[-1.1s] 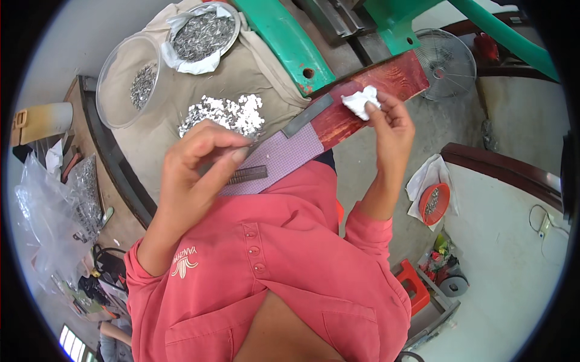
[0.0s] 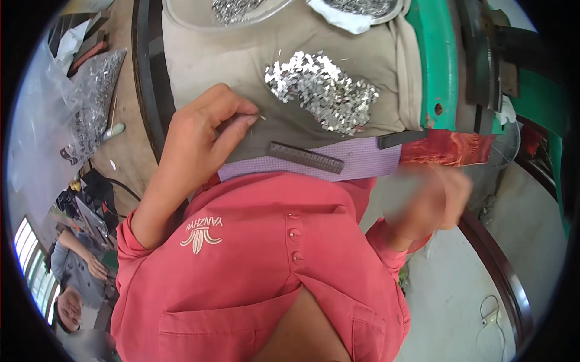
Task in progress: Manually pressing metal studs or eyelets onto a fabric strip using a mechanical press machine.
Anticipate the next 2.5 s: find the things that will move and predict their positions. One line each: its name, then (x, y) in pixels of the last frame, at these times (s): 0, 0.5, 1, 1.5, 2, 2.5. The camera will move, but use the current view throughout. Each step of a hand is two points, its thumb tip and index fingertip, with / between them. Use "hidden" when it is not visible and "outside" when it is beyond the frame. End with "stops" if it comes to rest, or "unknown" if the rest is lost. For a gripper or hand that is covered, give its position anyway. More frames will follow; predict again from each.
left hand: (244, 122)/(246, 113) (241, 141)/(249, 121) (252, 131)/(252, 122) (242, 137)/(244, 123) (248, 133)/(247, 126) (243, 134)/(239, 126)
right hand: (431, 167)/(440, 162) (357, 162)/(360, 154) (333, 151)/(341, 147) (306, 174)/(309, 152) (310, 140)/(305, 128) (296, 136)/(301, 128)

